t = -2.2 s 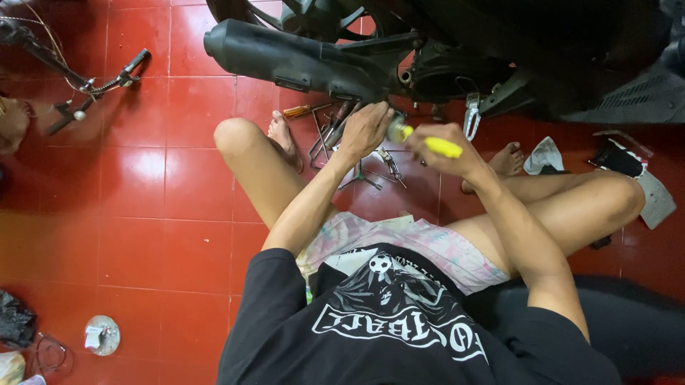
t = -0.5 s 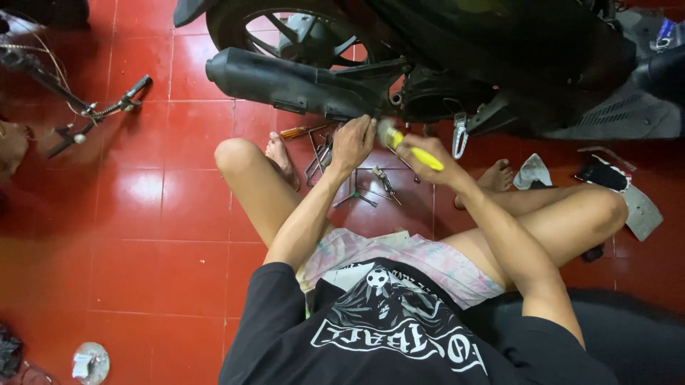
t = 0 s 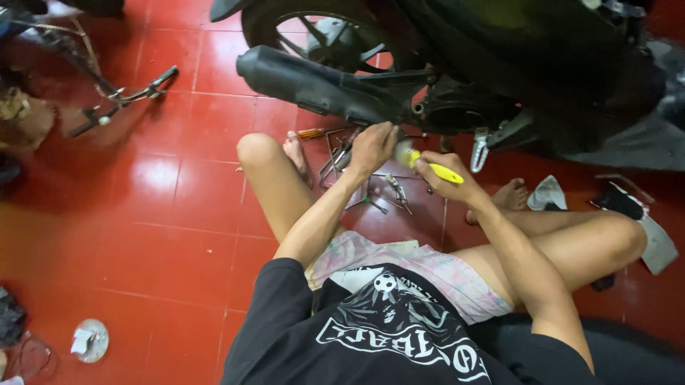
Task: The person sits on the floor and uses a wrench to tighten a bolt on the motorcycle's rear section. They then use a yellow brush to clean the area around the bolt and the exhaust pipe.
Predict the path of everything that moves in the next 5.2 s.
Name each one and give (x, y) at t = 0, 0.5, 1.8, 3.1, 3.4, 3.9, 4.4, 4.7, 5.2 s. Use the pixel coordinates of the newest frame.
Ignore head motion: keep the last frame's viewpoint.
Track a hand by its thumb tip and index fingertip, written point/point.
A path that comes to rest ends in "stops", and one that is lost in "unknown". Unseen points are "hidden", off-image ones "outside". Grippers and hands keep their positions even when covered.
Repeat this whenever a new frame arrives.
yellow-handled brush: (428, 165) (432, 154) (438, 152) (453, 143) (450, 142) (441, 150) (440, 147) (438, 150) (445, 137)
left hand: (394, 132)/(386, 141) (395, 132)/(387, 142) (395, 133)/(387, 143) (397, 132)/(399, 129) (405, 143)/(405, 130) (401, 149)/(403, 135) (396, 139)/(399, 138) (394, 136)/(395, 140) (394, 138)/(393, 138)
right hand: (418, 163)/(418, 173) (423, 152)/(425, 164) (427, 151)/(428, 166) (469, 131)/(444, 138) (461, 132)/(438, 140) (435, 144)/(424, 153) (432, 138)/(421, 150) (430, 136)/(427, 160) (448, 123)/(430, 139)

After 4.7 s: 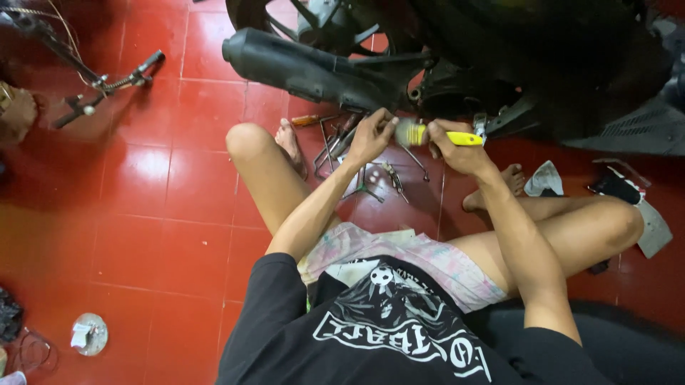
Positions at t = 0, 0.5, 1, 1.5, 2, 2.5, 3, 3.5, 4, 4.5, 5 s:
yellow-handled brush: (439, 136) (446, 122) (438, 133) (435, 136) (436, 133) (432, 138) (433, 132) (432, 140) (438, 127) stops
right hand: (430, 122)/(427, 147) (449, 107)/(430, 125) (430, 118)/(425, 141) (429, 125)/(422, 147) (428, 118)/(428, 144) (424, 126)/(423, 146) (422, 122)/(425, 143) (423, 128)/(422, 148) (430, 119)/(426, 140) (427, 126)/(425, 144) (425, 123)/(426, 143)

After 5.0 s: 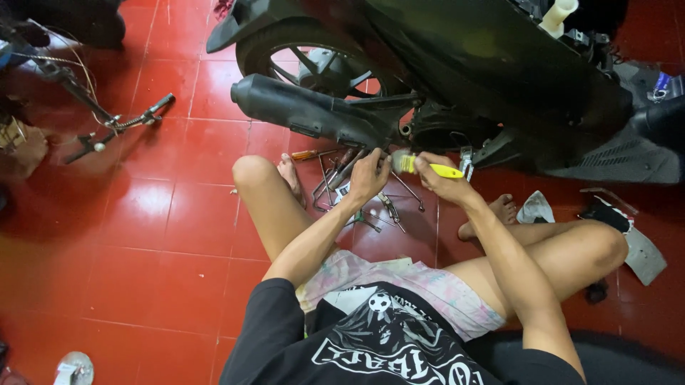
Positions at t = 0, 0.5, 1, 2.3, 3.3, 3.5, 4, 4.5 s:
yellow-handled brush: (427, 167) (429, 169) (423, 173) (425, 182) (421, 170) (426, 183) (431, 175) (402, 187)
left hand: (390, 160)/(386, 162) (388, 158)/(385, 161) (386, 159)/(383, 161) (381, 151)/(384, 148) (390, 161)/(390, 166) (385, 155)/(384, 159) (388, 158)/(385, 167) (380, 149)/(388, 159)
right hand: (417, 159)/(419, 177) (419, 161)/(419, 179) (413, 166)/(414, 180) (417, 178)/(414, 190) (414, 168)/(409, 173) (413, 177)/(419, 194) (419, 171)/(421, 185) (396, 189)/(398, 191)

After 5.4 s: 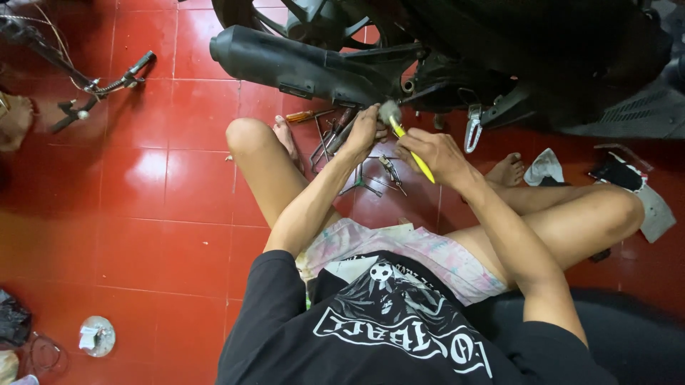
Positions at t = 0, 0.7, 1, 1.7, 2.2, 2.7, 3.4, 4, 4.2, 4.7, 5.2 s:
yellow-handled brush: (408, 142) (420, 147) (411, 145) (430, 134) (436, 129) (437, 137) (450, 135) (451, 124) (459, 124) (464, 119) (444, 127)
small dark part with thin metal rod: (381, 118) (392, 105) (383, 114) (394, 105) (395, 103) (392, 106) (398, 110) (397, 110) (399, 114) (402, 117) (395, 115)
left hand: (378, 102)/(382, 118) (380, 98)/(377, 115) (378, 99)/(379, 116) (394, 107)/(387, 114) (399, 106)/(390, 113) (392, 105)/(385, 115) (388, 108)/(393, 103) (401, 119)/(402, 109) (400, 119)/(402, 113) (402, 125)/(404, 115) (396, 116)/(399, 114)
right hand: (400, 150)/(402, 149) (410, 151)/(415, 152) (402, 152)/(407, 153) (418, 133)/(419, 146) (429, 124)/(424, 140) (429, 135)/(426, 147) (447, 126)/(436, 124) (451, 114)/(438, 121) (455, 113)/(442, 126) (459, 107)/(446, 123) (435, 124)/(428, 130)

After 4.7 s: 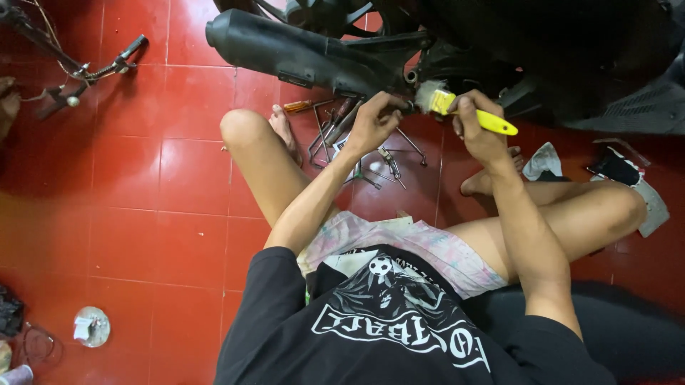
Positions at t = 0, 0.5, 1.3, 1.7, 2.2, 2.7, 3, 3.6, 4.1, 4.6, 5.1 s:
yellow-handled brush: (466, 111) (445, 119) (419, 131) (421, 129) (423, 132) (444, 119) (440, 118) (439, 124) (432, 130) (423, 103) (418, 72)
small dark part with thin metal rod: (402, 107) (395, 106) (383, 99) (384, 97) (386, 102) (391, 101) (390, 101) (387, 99) (386, 104) (372, 93) (367, 83)
left hand: (402, 115)/(404, 105) (396, 106)/(398, 104) (385, 99)/(390, 97) (388, 99)/(394, 94) (393, 99)/(397, 97) (398, 101)/(400, 101) (398, 101)/(399, 101) (393, 97)/(396, 96) (394, 101)/(395, 100) (381, 91)/(379, 88) (375, 89)/(372, 84)
right hand: (462, 99)/(448, 114) (436, 116)/(428, 121) (411, 131)/(407, 136) (413, 130)/(409, 134) (414, 127)/(411, 134) (436, 113)/(430, 128) (434, 112)/(427, 125) (431, 118)/(426, 134) (423, 122)/(422, 137) (420, 108)/(426, 100) (408, 73)/(412, 76)

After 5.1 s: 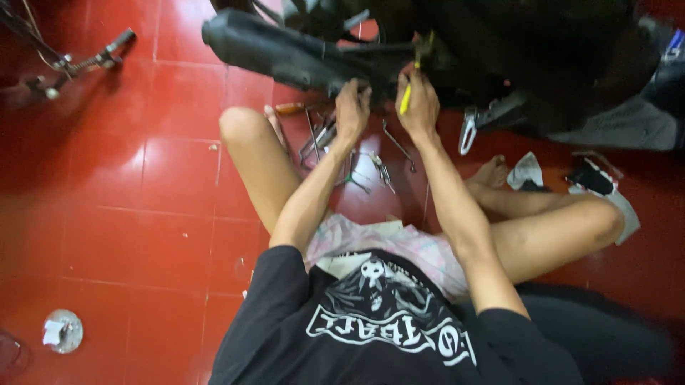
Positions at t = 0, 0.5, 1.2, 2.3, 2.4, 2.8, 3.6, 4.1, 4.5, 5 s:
yellow-handled brush: (412, 81) (399, 145) (384, 128) (392, 121) (379, 145) (389, 122) (406, 129) (402, 126) (394, 122) (399, 127)
left hand: (369, 96)/(368, 91) (358, 92)/(357, 86) (356, 91)/(354, 88) (360, 90)/(359, 87) (362, 91)/(361, 87) (362, 93)/(361, 88) (364, 95)/(362, 90) stops
right hand: (403, 82)/(406, 85) (391, 151)/(387, 146) (388, 136)/(392, 128) (388, 124)/(391, 118) (380, 145)/(381, 137) (381, 124)/(384, 117) (401, 124)/(403, 124) (397, 118)/(400, 116) (386, 121)/(390, 118) (395, 125)/(399, 119)

